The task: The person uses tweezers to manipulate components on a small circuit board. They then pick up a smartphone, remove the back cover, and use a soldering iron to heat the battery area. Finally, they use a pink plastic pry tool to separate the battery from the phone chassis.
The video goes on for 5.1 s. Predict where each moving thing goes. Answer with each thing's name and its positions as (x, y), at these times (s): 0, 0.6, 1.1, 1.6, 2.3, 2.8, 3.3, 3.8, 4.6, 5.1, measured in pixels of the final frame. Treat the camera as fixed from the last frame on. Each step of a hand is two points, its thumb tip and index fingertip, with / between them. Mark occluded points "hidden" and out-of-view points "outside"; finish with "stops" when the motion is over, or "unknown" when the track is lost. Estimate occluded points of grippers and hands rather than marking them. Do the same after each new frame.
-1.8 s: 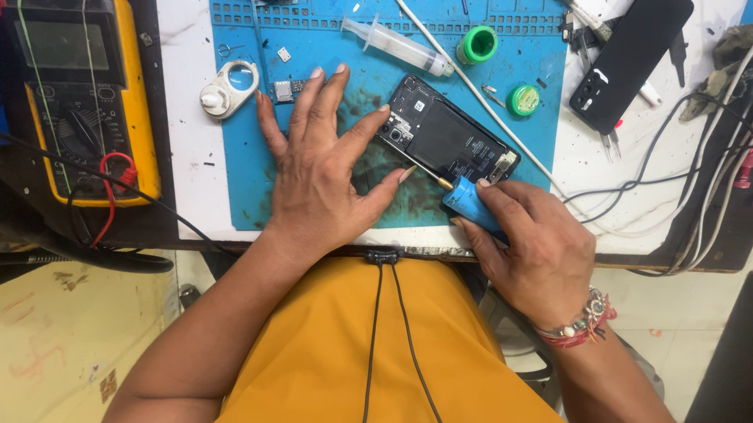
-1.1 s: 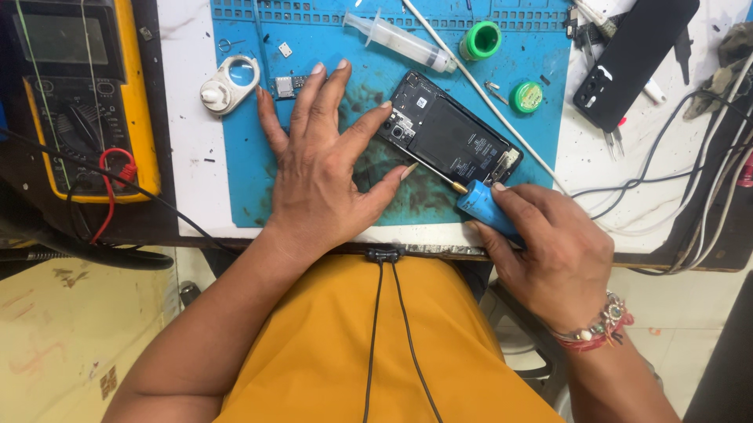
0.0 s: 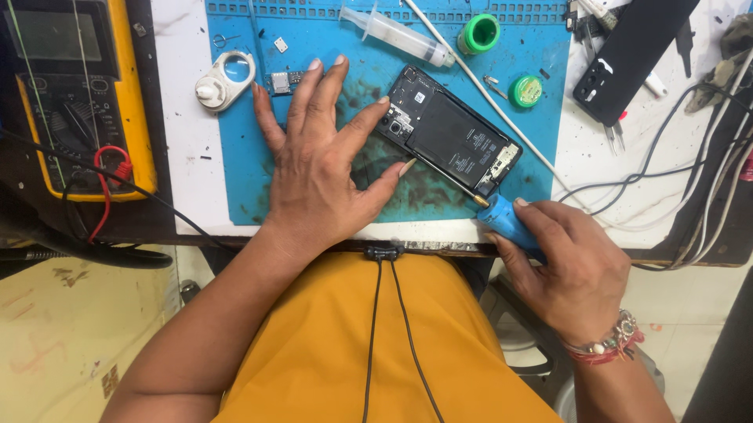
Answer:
blue electric tool with thin metal tip: (515, 227) (521, 232) (528, 239) (536, 242) (530, 242) (529, 240) (528, 240) (529, 241) (532, 242) (536, 244)
right hand: (502, 238)/(520, 202) (507, 241)/(525, 208) (517, 245)/(536, 213) (522, 248)/(546, 221) (513, 246)/(540, 220) (513, 243)/(538, 217) (513, 243)/(536, 218) (515, 243)/(537, 219) (517, 247)/(543, 223) (520, 247)/(546, 225)

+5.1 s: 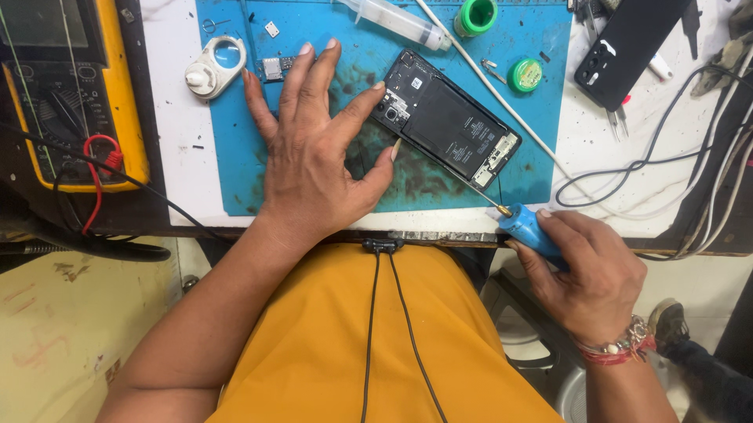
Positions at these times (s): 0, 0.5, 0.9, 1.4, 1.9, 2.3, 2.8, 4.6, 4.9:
black smartphone with exposed battery: (448, 119) (448, 119) (448, 119) (448, 119) (445, 117) (446, 115) (454, 123) (386, 128) (386, 131)
blue electric tool with thin metal tip: (535, 236) (530, 234) (526, 232) (524, 233) (568, 233) (608, 214) (702, 153) (689, 153) (689, 153)
left hand: (393, 154)/(379, 97) (393, 154)/(379, 98) (392, 155)/(378, 97) (392, 155)/(378, 96) (417, 204)/(412, 156) (397, 185)/(382, 179) (439, 179)/(432, 65) (405, 213)/(382, 127) (406, 220)/(376, 103)
right hand: (520, 240)/(546, 217) (516, 238)/(540, 214) (510, 236)/(535, 210) (507, 236)/(531, 211) (534, 226)/(582, 211) (582, 205)/(629, 195) (674, 168)/(734, 146) outside (673, 86)/(679, 80)

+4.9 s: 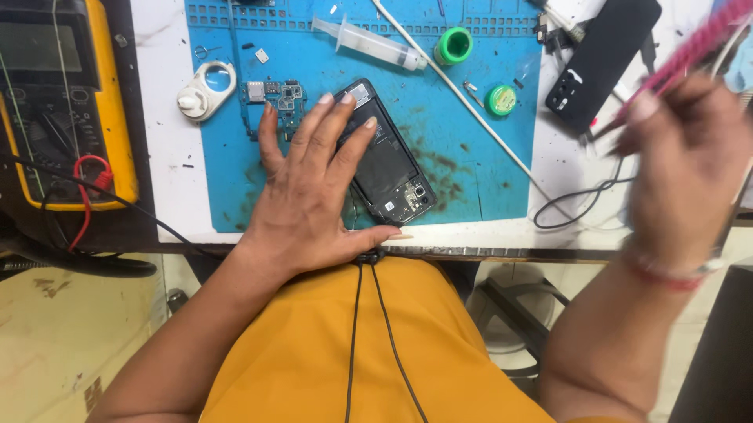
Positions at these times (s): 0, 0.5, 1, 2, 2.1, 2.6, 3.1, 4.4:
black smartphone with exposed battery: (376, 154) (387, 154) (397, 155) (387, 165) (387, 166) (384, 163) (384, 165) (395, 170)
pink utility knife: (688, 56) (549, 195) (543, 202) (514, 187) (514, 188) (502, 200) (481, 221) (528, 203)
left hand: (396, 238)/(367, 126) (406, 253)/(355, 117) (409, 217)/(399, 123) (408, 222)/(391, 148) (409, 220)/(391, 150) (406, 227)/(391, 116) (406, 225)/(393, 122) (383, 222)/(351, 165)
right hand: (643, 117)/(649, 111) (498, 181)/(507, 176) (481, 169)/(487, 161) (444, 163)/(454, 156) (443, 163)/(453, 156) (441, 165)/(447, 160) (438, 172)/(440, 168) (486, 158)/(500, 150)

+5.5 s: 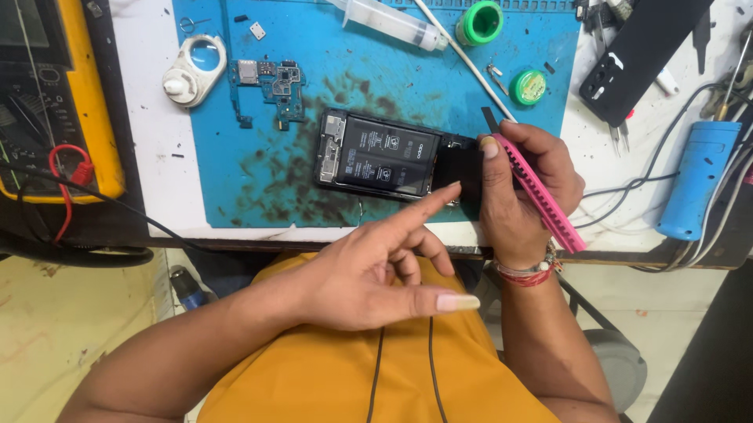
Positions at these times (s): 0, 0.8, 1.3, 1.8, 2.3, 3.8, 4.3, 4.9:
pink utility knife: (537, 190) (526, 196) (512, 188) (534, 162) (525, 224) (468, 187) (478, 187) (532, 131)
left hand: (443, 304)/(453, 187) (410, 202)/(408, 146) (411, 193)/(402, 126) (408, 195)/(400, 131) (391, 183)/(389, 172) (403, 193)/(396, 127) stops
right hand: (492, 140)/(505, 132) (486, 138)/(504, 121) (462, 141)/(475, 123) (474, 118)/(487, 101) (450, 199)/(451, 191) (419, 143)/(432, 124) (427, 137)/(443, 124) (450, 113)/(456, 95)

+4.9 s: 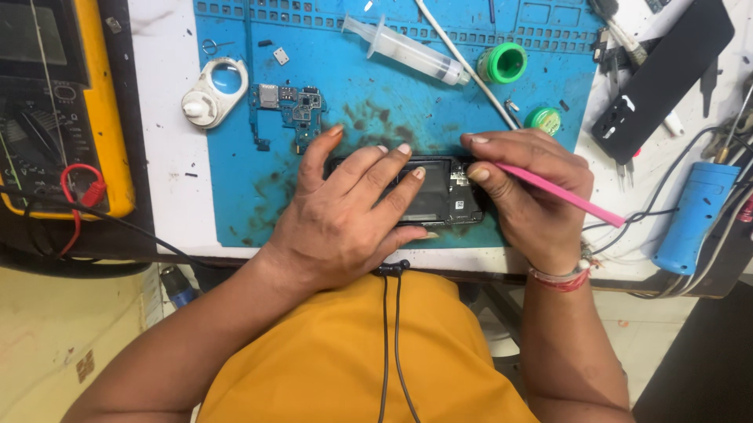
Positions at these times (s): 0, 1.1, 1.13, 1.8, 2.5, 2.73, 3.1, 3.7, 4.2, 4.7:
pink utility knife: (549, 189) (544, 176) (544, 178) (532, 217) (541, 194) (533, 197) (510, 233) (517, 237) (527, 220) (522, 229)
right hand: (470, 163)/(477, 146) (462, 176)/(467, 163) (462, 176)/(466, 163) (455, 186)/(464, 177) (457, 185)/(463, 171) (453, 184)/(458, 170) (445, 191)/(450, 182) (449, 188)/(458, 180) (450, 187)/(458, 175) (455, 187)/(455, 181)

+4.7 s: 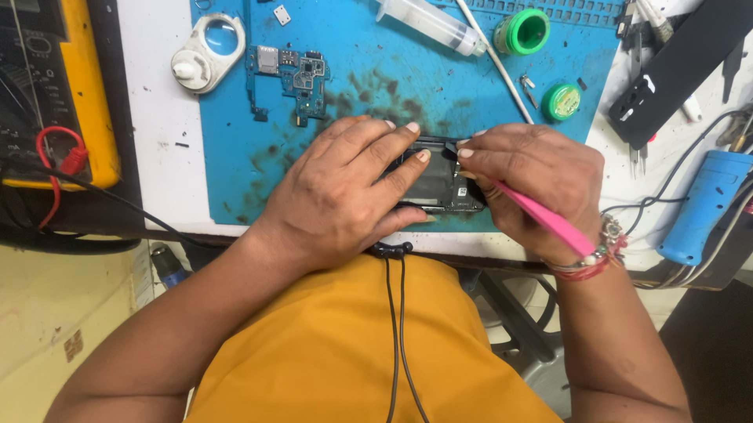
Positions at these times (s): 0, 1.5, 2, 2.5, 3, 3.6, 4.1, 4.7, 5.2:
pink utility knife: (537, 211) (505, 235) (540, 180) (547, 156) (507, 232) (530, 225) (533, 220) (490, 232) (535, 224)
right hand: (466, 165)/(468, 159) (468, 172)/(457, 167) (454, 159)/(463, 141) (457, 153)/(464, 142) (456, 162)/(443, 158) (465, 171)/(473, 165) (459, 167)/(466, 161) (460, 179)/(445, 170) (462, 163)/(482, 136)

